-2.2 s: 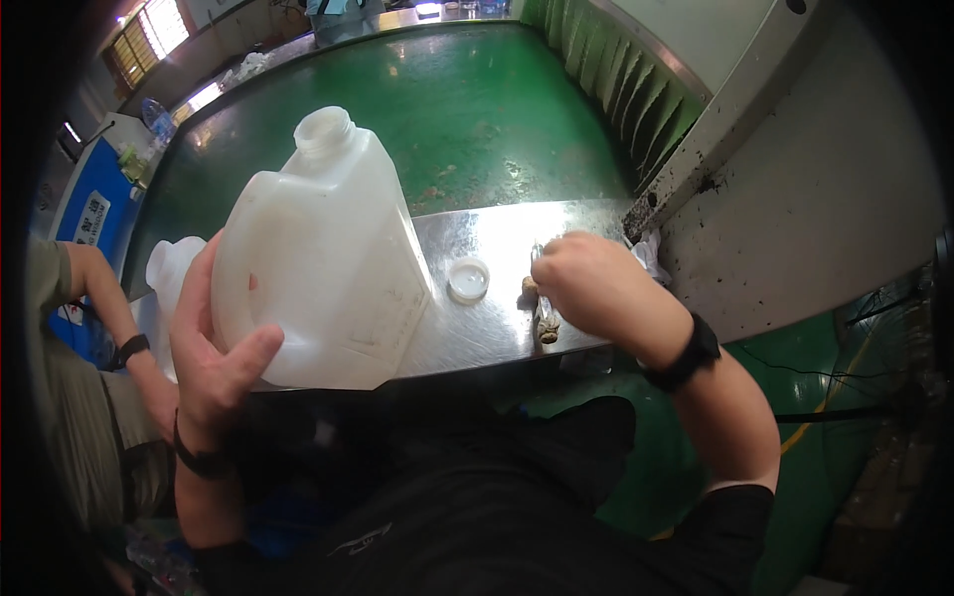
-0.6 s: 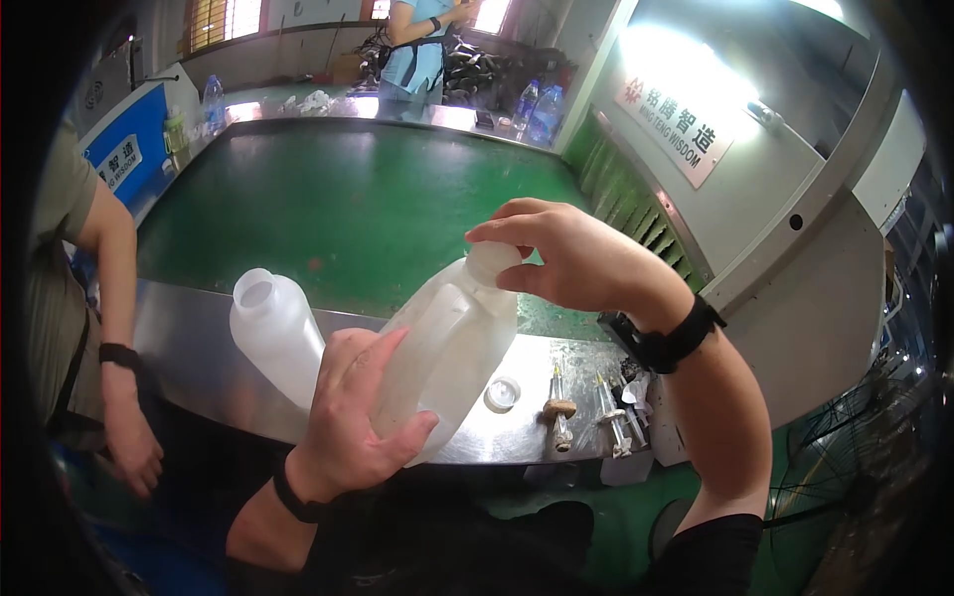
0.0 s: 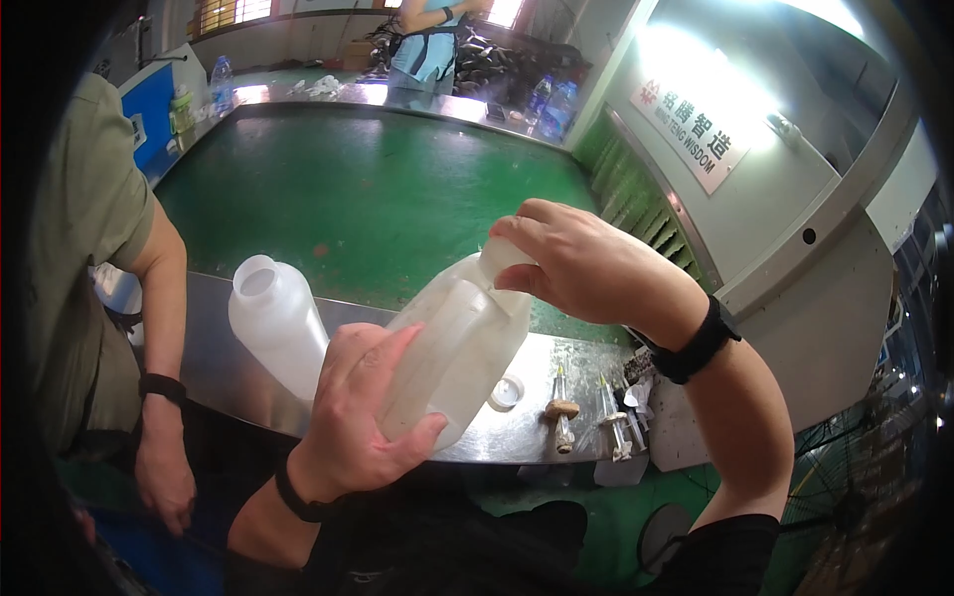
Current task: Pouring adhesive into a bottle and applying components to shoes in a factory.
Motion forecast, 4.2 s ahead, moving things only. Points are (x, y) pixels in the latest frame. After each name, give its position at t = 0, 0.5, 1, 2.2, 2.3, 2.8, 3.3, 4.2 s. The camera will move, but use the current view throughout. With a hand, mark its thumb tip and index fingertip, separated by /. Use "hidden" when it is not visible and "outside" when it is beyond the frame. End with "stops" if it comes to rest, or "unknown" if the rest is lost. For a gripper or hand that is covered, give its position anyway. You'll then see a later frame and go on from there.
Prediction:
left hand: (432, 420)/(416, 332) (423, 421)/(411, 332) (411, 419)/(394, 321) (414, 418)/(403, 326) (417, 418)/(406, 327) (442, 419)/(422, 331) (448, 416)/(421, 327) (423, 458)/(396, 346)
right hand: (501, 280)/(504, 242) (491, 279)/(490, 238) (473, 269)/(497, 243) (499, 274)/(495, 243) (497, 273)/(502, 247) (492, 279)/(516, 259) (490, 249)/(527, 253) (499, 236)/(531, 230)

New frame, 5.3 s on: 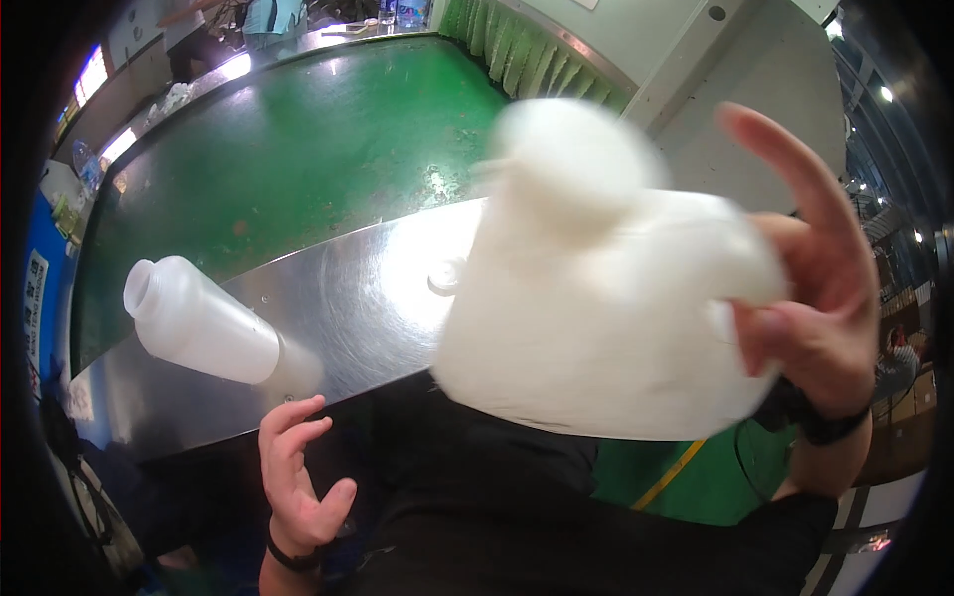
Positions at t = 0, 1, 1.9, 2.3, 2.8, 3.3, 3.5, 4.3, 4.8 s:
large translucent plastic jug: (596, 305) (634, 368) (594, 320) (622, 318) hidden hidden hidden hidden hidden
white jug cap: (574, 156) (629, 343) (590, 307) hidden hidden hidden hidden hidden hidden
white cylindrical plastic bottle: (201, 322) (201, 322) (201, 322) (201, 322) (201, 322) (201, 322) (201, 322) (199, 326) (263, 308)
white bottle cap: (444, 276) (444, 276) (444, 276) (444, 276) (444, 276) (444, 276) (426, 286) (438, 256) (308, 217)
left hand: (354, 481)/(322, 423) (431, 413)/(415, 372) (460, 395)/(439, 348) (436, 428)/(437, 415) (301, 446)/(271, 424) (286, 427)/(228, 395) (267, 426)/(209, 396) (255, 365)/(206, 317) (322, 365)/(251, 289)
right hand: (752, 323)/(738, 141) (633, 375)/(644, 358) (602, 326)/(605, 321) (633, 355)/(631, 355) (534, 363)/(526, 341) (441, 313)/(418, 246) (437, 317)/(418, 265) (446, 282)/(436, 240) (335, 252)/(349, 185)

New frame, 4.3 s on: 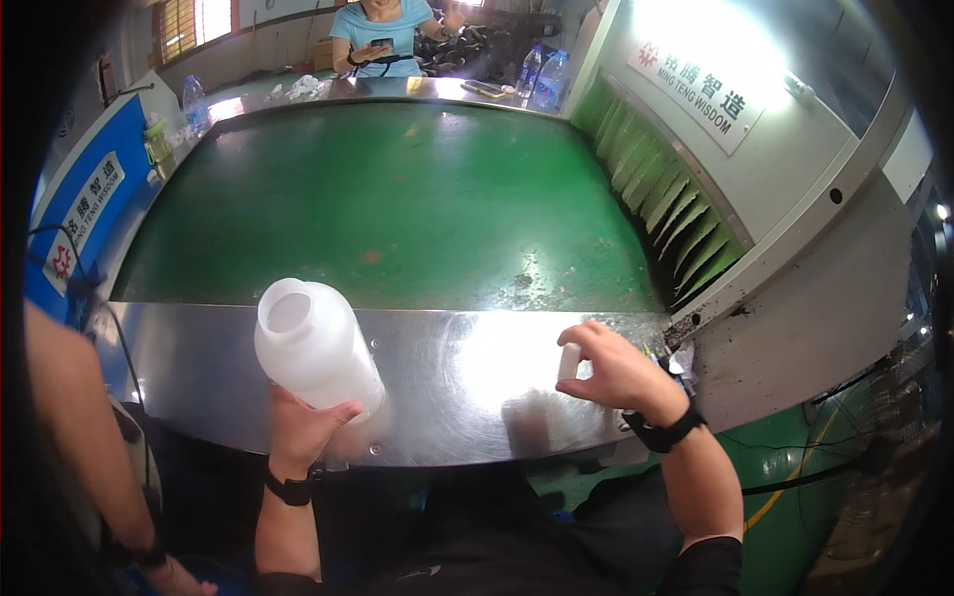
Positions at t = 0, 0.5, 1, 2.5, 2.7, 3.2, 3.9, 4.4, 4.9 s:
white cylindrical plastic bottle: (316, 350) (403, 362) (438, 369) (454, 388) (448, 380) (435, 360) (434, 351) (443, 356) (433, 370)
white bottle cap: (569, 362) (546, 326) (436, 332) (439, 340) (438, 350) (446, 356) (435, 343) (444, 338) (427, 355)
left hand: (359, 406)/(315, 338) (435, 429)/(379, 333) (466, 432)/(403, 334) (469, 444)/(425, 347) (475, 438)/(415, 342) (461, 411)/(393, 333) (464, 405)/(392, 326) (473, 413)/(399, 329) (466, 422)/(400, 333)
right hand: (563, 384)/(564, 343) (539, 357)/(560, 298) (466, 364)/(433, 275) (485, 404)/(407, 337) (451, 385)/(434, 312) (454, 349)/(398, 318) (417, 344)/(411, 286) (461, 355)/(440, 285) (414, 348)/(433, 313)

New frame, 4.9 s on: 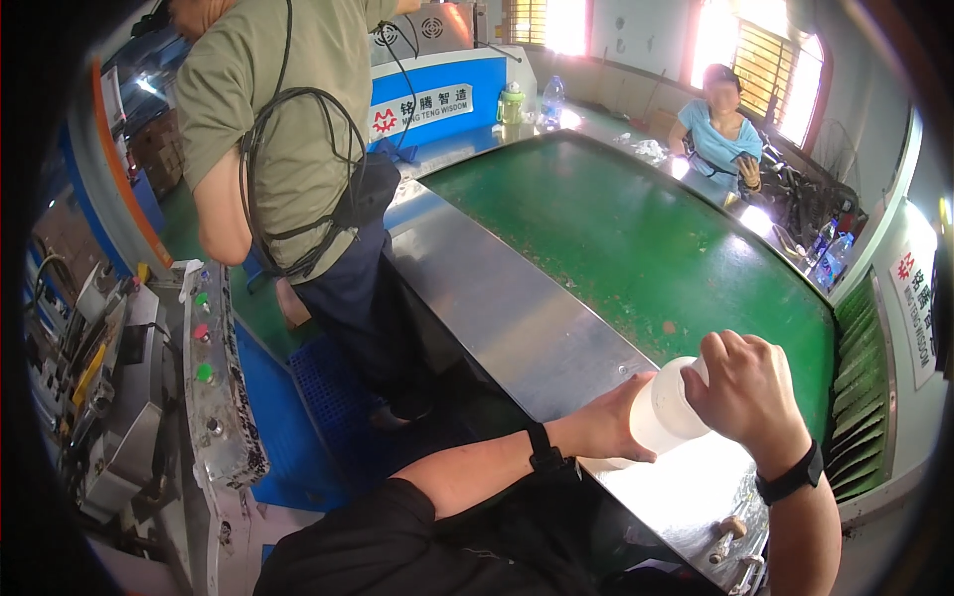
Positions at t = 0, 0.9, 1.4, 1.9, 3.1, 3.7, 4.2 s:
white cylindrical plastic bottle: (666, 410) (672, 408) (622, 413) (647, 419) (688, 429) (697, 428) (700, 429)
white bottle cap: (704, 378) (714, 385) hidden hidden (730, 405) (730, 405) (738, 403)
left hand: (649, 462)/(660, 374) (651, 462)/(664, 375) (615, 445)/(628, 403) (634, 474)/(656, 407) (670, 480)/(682, 389) (672, 479)/(690, 391) (674, 483)/(689, 396)
right hand: (688, 376)/(713, 363) (707, 405)/(708, 354) (655, 375)/(682, 364) (684, 384)/(697, 365) (707, 408)/(738, 383) (711, 419)/(738, 391) (712, 417)/(745, 382)

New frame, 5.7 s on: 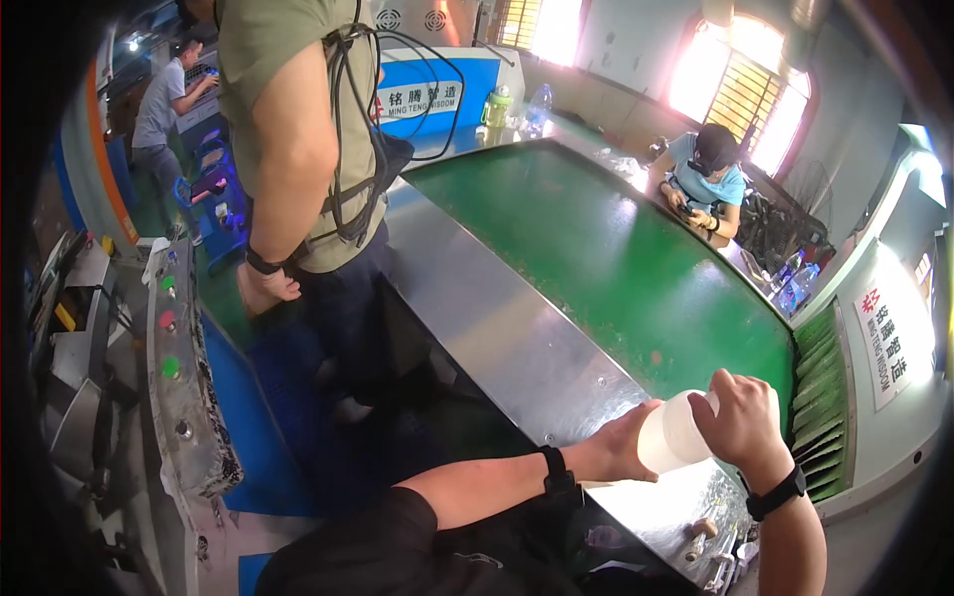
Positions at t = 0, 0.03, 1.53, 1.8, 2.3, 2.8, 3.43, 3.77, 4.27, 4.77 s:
white cylindrical plastic bottle: (674, 434) (674, 434) (668, 431) (666, 432) (658, 435) (651, 441) stops
left hand: (650, 477)/(666, 401) (649, 478)/(666, 402) (646, 477)/(665, 401) (646, 474)/(663, 399) (626, 476)/(634, 397) (401, 355)/(393, 328) (546, 455)/(550, 453) (551, 471)/(555, 469) (564, 482)/(571, 480) (529, 474)/(540, 473)
right hand: (694, 408)/(719, 403) (693, 409)/(719, 402) (685, 412)/(713, 391) (692, 404)/(711, 402) (693, 397)/(716, 398) (686, 402)/(709, 395) (687, 401)/(706, 396) (689, 401)/(707, 398) (688, 400)/(707, 384) (685, 410)/(710, 390)

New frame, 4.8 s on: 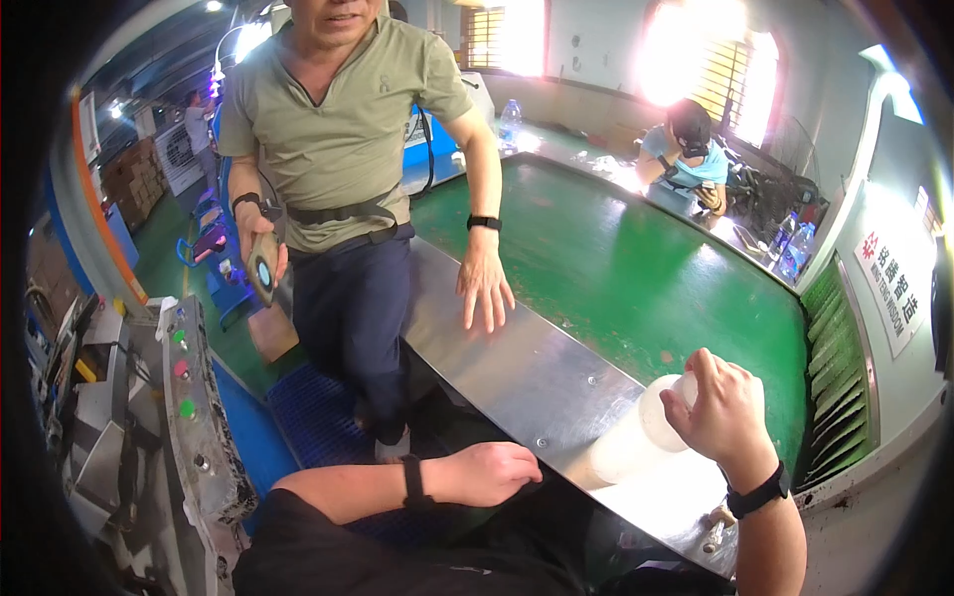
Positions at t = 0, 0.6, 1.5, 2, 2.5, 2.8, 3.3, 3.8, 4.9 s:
white cylindrical plastic bottle: (638, 432) (639, 432) (657, 420) stops
left hand: (525, 480)/(536, 478) (589, 461)/(605, 441) (645, 471)/(660, 369) (654, 467)/(668, 369) (659, 468)/(668, 373) unknown
right hand: (671, 396)/(694, 372) (665, 394)/(694, 381) (656, 419)/(688, 382) (663, 412)/(693, 385) (671, 395)/(695, 386) (672, 388)/(698, 382) (668, 402)/(695, 385) (671, 385)/(700, 379) (675, 406)/(696, 375)

